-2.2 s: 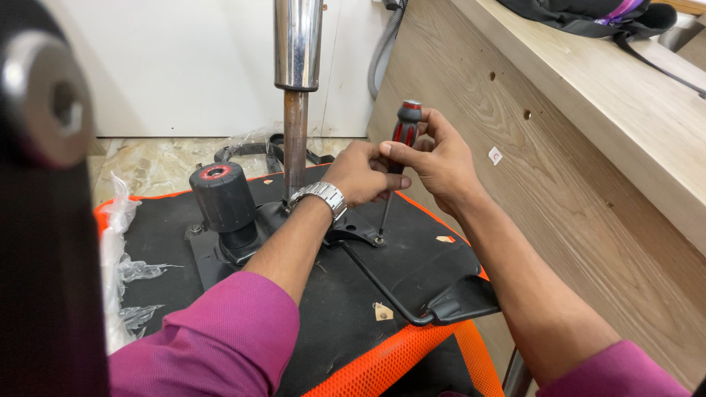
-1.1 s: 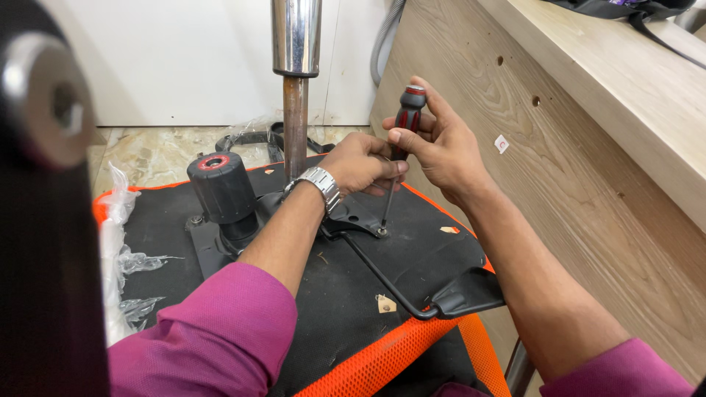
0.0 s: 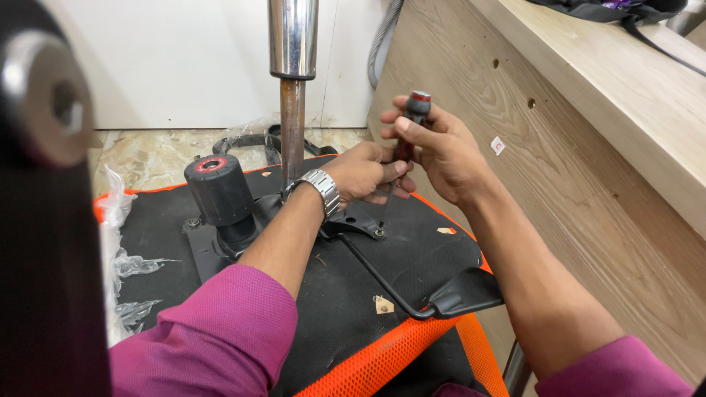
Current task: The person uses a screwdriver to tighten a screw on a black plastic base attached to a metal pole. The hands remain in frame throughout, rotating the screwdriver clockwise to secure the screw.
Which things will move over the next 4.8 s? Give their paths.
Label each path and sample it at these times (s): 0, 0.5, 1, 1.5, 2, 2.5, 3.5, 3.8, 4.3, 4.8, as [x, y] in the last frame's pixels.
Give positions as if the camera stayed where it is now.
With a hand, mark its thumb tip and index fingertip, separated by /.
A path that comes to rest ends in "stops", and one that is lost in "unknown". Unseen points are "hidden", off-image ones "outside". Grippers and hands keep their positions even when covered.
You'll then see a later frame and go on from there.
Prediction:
red and black screwdriver: [405, 148] [403, 149] [400, 148] [394, 146] [398, 145] [395, 147] [396, 150] [396, 151] [397, 151] [389, 151]
left hand: [406, 163]/[410, 170] [405, 171]/[406, 162] [395, 164]/[404, 169] [399, 159]/[400, 173] [407, 157]/[408, 163] [398, 161]/[399, 159] [405, 170]/[407, 165] [397, 166]/[401, 164] [402, 180]/[400, 163] [397, 176]/[402, 169]
right hand: [399, 119]/[395, 97] [381, 140]/[403, 136] [387, 141]/[406, 118] [395, 133]/[405, 75] [401, 122]/[412, 83] [392, 124]/[406, 86] [381, 143]/[409, 91] [390, 137]/[407, 90] [378, 145]/[407, 91] [386, 146]/[395, 86]

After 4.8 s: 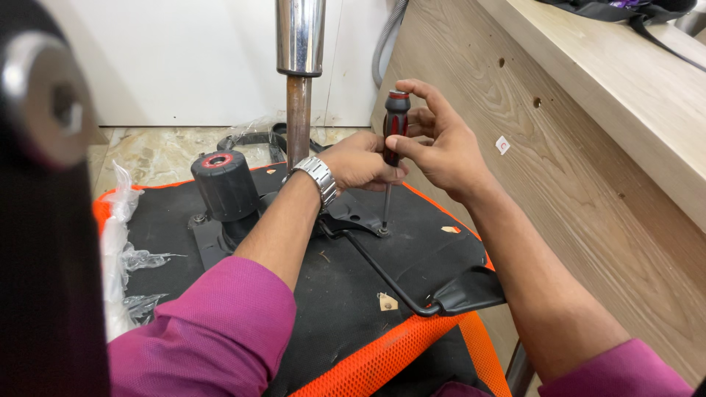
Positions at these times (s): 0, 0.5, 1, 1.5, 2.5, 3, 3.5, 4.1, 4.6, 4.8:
left hand: [400, 174]/[406, 167] [398, 166]/[400, 162] [403, 160]/[407, 164] [401, 162]/[399, 160] [411, 172]/[393, 159] [408, 168]/[399, 164] [407, 168]/[405, 166] [408, 173]/[400, 170] [411, 179]/[397, 181] [412, 181]/[395, 184]
right hand: [389, 145]/[399, 84] [390, 141]/[397, 82] [394, 132]/[404, 79] [393, 124]/[411, 78] [388, 139]/[401, 85] [387, 128]/[398, 82] [390, 130]/[403, 86] [391, 126]/[406, 87] [385, 129]/[403, 85] [388, 120]/[399, 85]

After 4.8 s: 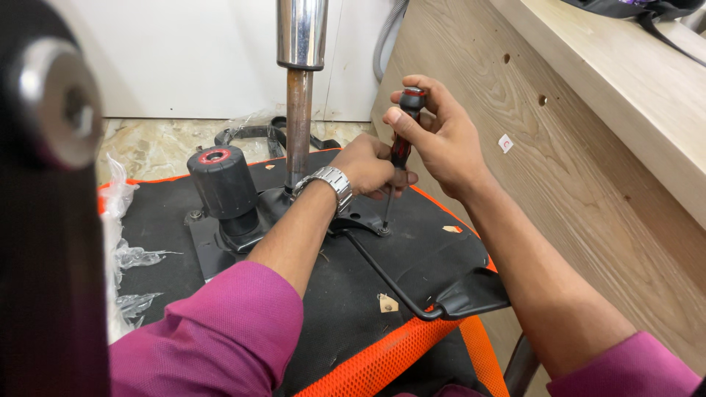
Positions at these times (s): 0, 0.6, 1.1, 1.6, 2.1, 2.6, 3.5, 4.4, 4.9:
left hand: [416, 179]/[398, 182] [404, 212]/[399, 205] [406, 211]/[396, 207] [392, 213]/[389, 213] [390, 219]/[390, 215] [391, 214]/[389, 212] [393, 214]/[390, 211] [408, 190]/[404, 169] [399, 210]/[397, 208]
right hand: [392, 116]/[405, 81] [396, 132]/[401, 80] [396, 137]/[403, 77] [393, 133]/[403, 72] [379, 140]/[414, 71] [401, 135]/[402, 78] [405, 130]/[406, 77] [407, 129]/[400, 98] [407, 124]/[399, 109]

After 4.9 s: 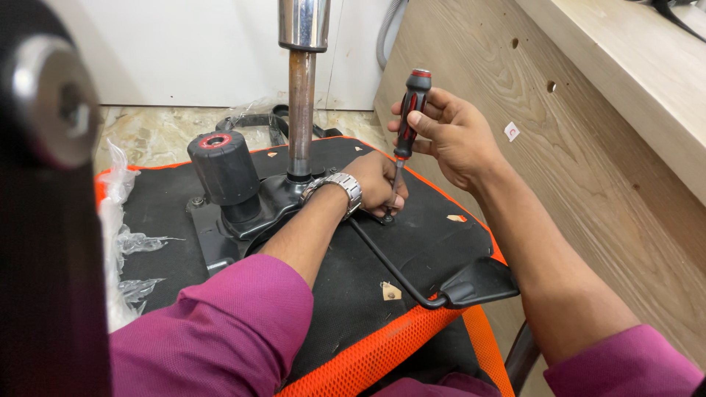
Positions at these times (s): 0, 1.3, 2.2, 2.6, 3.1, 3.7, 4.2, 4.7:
right hand: [411, 114]/[403, 98] [405, 129]/[405, 113] [403, 121]/[417, 63] [406, 119]/[420, 64] [399, 123]/[423, 64] [395, 128]/[424, 63] [404, 124]/[429, 63] [408, 123]/[421, 70]

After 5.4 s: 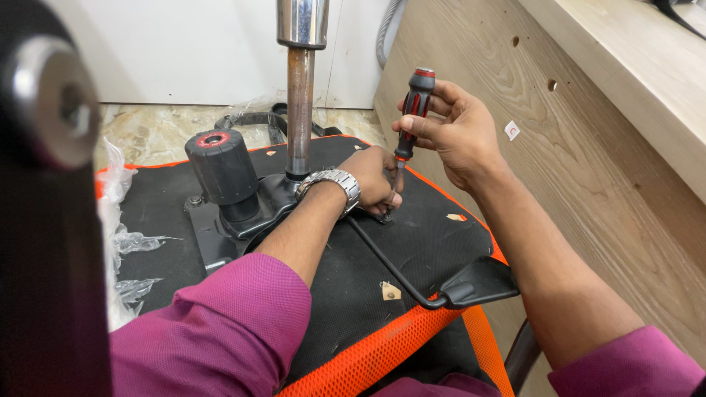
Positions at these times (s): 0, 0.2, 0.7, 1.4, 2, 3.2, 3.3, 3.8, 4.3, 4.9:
right hand: [405, 120]/[413, 86] [401, 118]/[406, 89] [410, 115]/[424, 87] [392, 123]/[405, 104] [390, 120]/[406, 117] [401, 130]/[406, 102] [401, 132]/[415, 104] [402, 130]/[403, 94] [396, 126]/[409, 110] [406, 138]/[405, 97]

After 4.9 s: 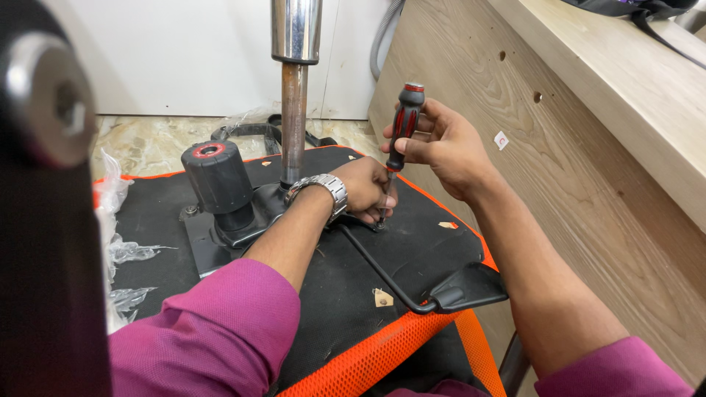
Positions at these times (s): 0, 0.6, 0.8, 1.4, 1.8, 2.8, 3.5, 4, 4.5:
left hand: [394, 200]/[391, 206] [394, 200]/[390, 205] [395, 198]/[390, 205] [400, 202]/[390, 207] [401, 205]/[390, 209] [400, 205]/[390, 207] [408, 181]/[408, 180] [392, 218]/[392, 212] [392, 216]/[390, 212]
right hand: [400, 148]/[398, 109] [397, 147]/[399, 106] [398, 141]/[392, 107] [404, 138]/[406, 90] [394, 120]/[398, 97] [393, 128]/[397, 107] [398, 120]/[401, 98] [387, 91]/[397, 107] [375, 136]/[396, 127]

